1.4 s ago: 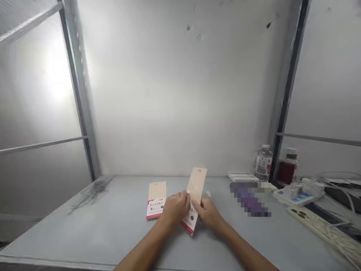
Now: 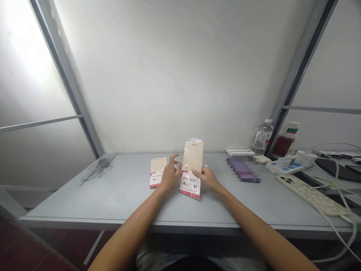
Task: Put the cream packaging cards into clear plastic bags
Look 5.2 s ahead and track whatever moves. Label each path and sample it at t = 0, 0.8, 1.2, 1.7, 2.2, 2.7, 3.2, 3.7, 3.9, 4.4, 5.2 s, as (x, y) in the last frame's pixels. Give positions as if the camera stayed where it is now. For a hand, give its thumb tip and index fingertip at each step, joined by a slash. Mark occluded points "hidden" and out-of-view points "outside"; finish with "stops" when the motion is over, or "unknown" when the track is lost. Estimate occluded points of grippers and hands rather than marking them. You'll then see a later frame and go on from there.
cream packaging card with red edge: (192, 169) (193, 170) (190, 168) (187, 166) (158, 170) (161, 171) (160, 171) (159, 167) (164, 165) (184, 174) (184, 167)
clear plastic bag with white snap: (192, 168) (193, 169) (191, 168) (194, 167) (212, 172) (214, 172) (214, 172) (213, 172) (213, 170) (207, 160) (204, 160)
left hand: (181, 165)/(179, 156) (186, 167)/(185, 170) (183, 163)/(184, 172) (179, 161)/(178, 169) (153, 170)/(151, 171) (167, 160)/(168, 167) (166, 169)/(153, 166) (161, 168)/(153, 166) (162, 162)/(158, 164) (180, 167)/(180, 170) (179, 163)/(178, 165)
right hand: (192, 170)/(190, 175) (194, 172)/(192, 167) (194, 169)/(191, 168) (196, 164)/(196, 172) (217, 170)/(220, 168) (210, 161)/(208, 167) (213, 167)/(223, 167) (216, 168)/(221, 173) (222, 167)/(221, 169) (215, 158)/(213, 154) (210, 158)/(207, 158)

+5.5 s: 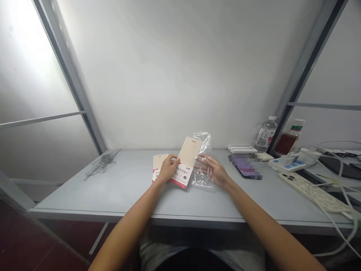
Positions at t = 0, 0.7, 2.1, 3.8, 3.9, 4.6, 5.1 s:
cream packaging card with red edge: (187, 162) (184, 158) (192, 165) (195, 174) (194, 169) stops
clear plastic bag with white snap: (203, 160) (200, 161) (198, 166) (197, 173) (196, 169) stops
left hand: (180, 159)/(179, 161) (177, 156)/(177, 157) (186, 162)/(184, 168) unknown
right hand: (206, 157)/(199, 155) (203, 159)/(195, 162) (200, 162)/(195, 171) (195, 168)/(196, 178) (197, 166)/(197, 176) (197, 168)/(194, 177) (197, 167)/(193, 176)

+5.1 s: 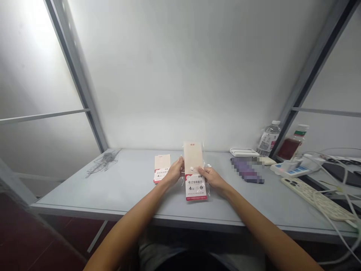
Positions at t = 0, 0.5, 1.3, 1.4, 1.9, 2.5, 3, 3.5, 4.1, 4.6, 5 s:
cream packaging card with red edge: (195, 172) (197, 175) (197, 168) (197, 168) (199, 167) (194, 172) (190, 166) (191, 172) stops
clear plastic bag with white snap: (195, 171) (196, 174) (197, 168) (196, 168) (197, 167) (194, 171) (190, 165) (192, 171) stops
left hand: (185, 158)/(191, 163) (188, 162)/(187, 168) (191, 166)/(188, 171) (190, 166)/(187, 171) (180, 155)/(191, 164) (190, 166)/(188, 173) (186, 162)/(184, 169) (178, 164)/(174, 165) (167, 171)/(154, 165) (162, 168)/(155, 163) (159, 164)/(156, 162)
right hand: (198, 168)/(194, 177) (198, 168)/(193, 174) (198, 169)/(193, 170) (197, 170)/(193, 172) (198, 168)/(194, 171) (193, 176)/(190, 177) (194, 174)/(194, 179) (202, 169)/(205, 171) (211, 171)/(222, 171) (221, 169)/(221, 168) (223, 164)/(220, 163)

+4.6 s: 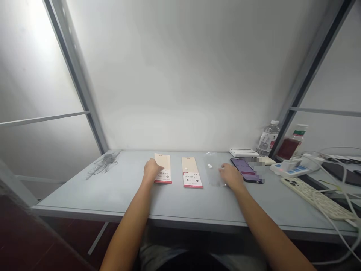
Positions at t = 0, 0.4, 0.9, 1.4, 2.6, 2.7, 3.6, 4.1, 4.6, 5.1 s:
cream packaging card with red edge: (162, 169) (163, 165) (183, 167) (189, 171) (186, 167) (186, 166) (186, 164) (189, 164) (191, 166) (194, 166)
clear plastic bag with white snap: (215, 169) (216, 167) (215, 159) (211, 162) (206, 163) (206, 166) (203, 169) stops
left hand: (163, 169)/(156, 164) (160, 165)/(157, 163) (179, 159)/(179, 155) (185, 163)/(184, 158) (181, 161)/(181, 156) (181, 160)/(180, 155) (180, 159)/(179, 153) (182, 159)/(181, 153) (185, 160)/(186, 155) (188, 161)/(188, 157)
right hand: (221, 169)/(221, 168) (223, 165)/(221, 164) (217, 157)/(219, 160) (213, 159)/(217, 165) (210, 162)/(208, 165) (210, 161)/(204, 161) (208, 160)/(194, 162) (202, 165)/(195, 164) (199, 168)/(193, 167) (199, 168)/(194, 171)

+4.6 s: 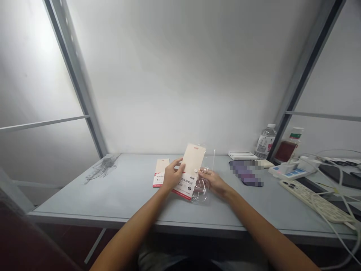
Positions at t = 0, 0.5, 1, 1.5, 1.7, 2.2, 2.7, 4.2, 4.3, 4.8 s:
cream packaging card with red edge: (189, 171) (192, 171) (193, 170) (195, 171) (196, 171) (197, 172) (194, 169) (194, 175) (193, 175) (190, 174)
clear plastic bag with white snap: (202, 174) (202, 174) (198, 171) (195, 169) (195, 171) (196, 170) (194, 168) (194, 174) (193, 174) (190, 172)
left hand: (184, 164)/(185, 159) (187, 165)/(187, 161) (189, 169)/(187, 176) (191, 172)/(183, 176) (189, 168)/(185, 176) (191, 172)/(187, 177) (187, 168)/(185, 172) (189, 169)/(188, 176) (189, 169)/(188, 176) (187, 168)/(185, 174)
right hand: (198, 172)/(192, 171) (198, 172)/(193, 175) (199, 172)/(194, 172) (196, 176)/(193, 170) (197, 175)/(195, 171) (197, 175)/(194, 170) (196, 175)/(193, 173) (195, 181)/(190, 179) stops

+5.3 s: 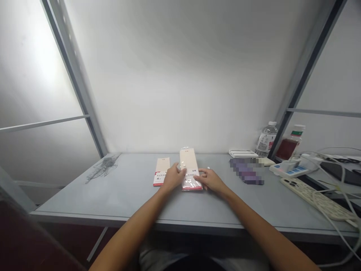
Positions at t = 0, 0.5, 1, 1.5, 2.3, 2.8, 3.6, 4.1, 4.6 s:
cream packaging card with red edge: (161, 171) (161, 171) (161, 171) (161, 171) (161, 171) (164, 170) (183, 162) stops
clear plastic bag with white snap: hidden (214, 173) (215, 171) (198, 168) (194, 163) (201, 175) (206, 163) (208, 161) (204, 163)
left hand: (186, 169)/(181, 165) (181, 168)/(178, 168) (183, 167)/(181, 169) (192, 175)/(191, 166) (185, 164)/(185, 160) (174, 167)/(162, 164) (179, 164)/(178, 159) (181, 167)/(181, 160) (182, 165)/(181, 159)
right hand: (195, 177)/(194, 175) (213, 170)/(218, 170) (210, 170)/(216, 173) (198, 172)/(203, 175) (199, 168)/(193, 166) (202, 166)/(201, 160) (209, 161)/(205, 153) (213, 160)/(207, 152) (210, 161)/(202, 154)

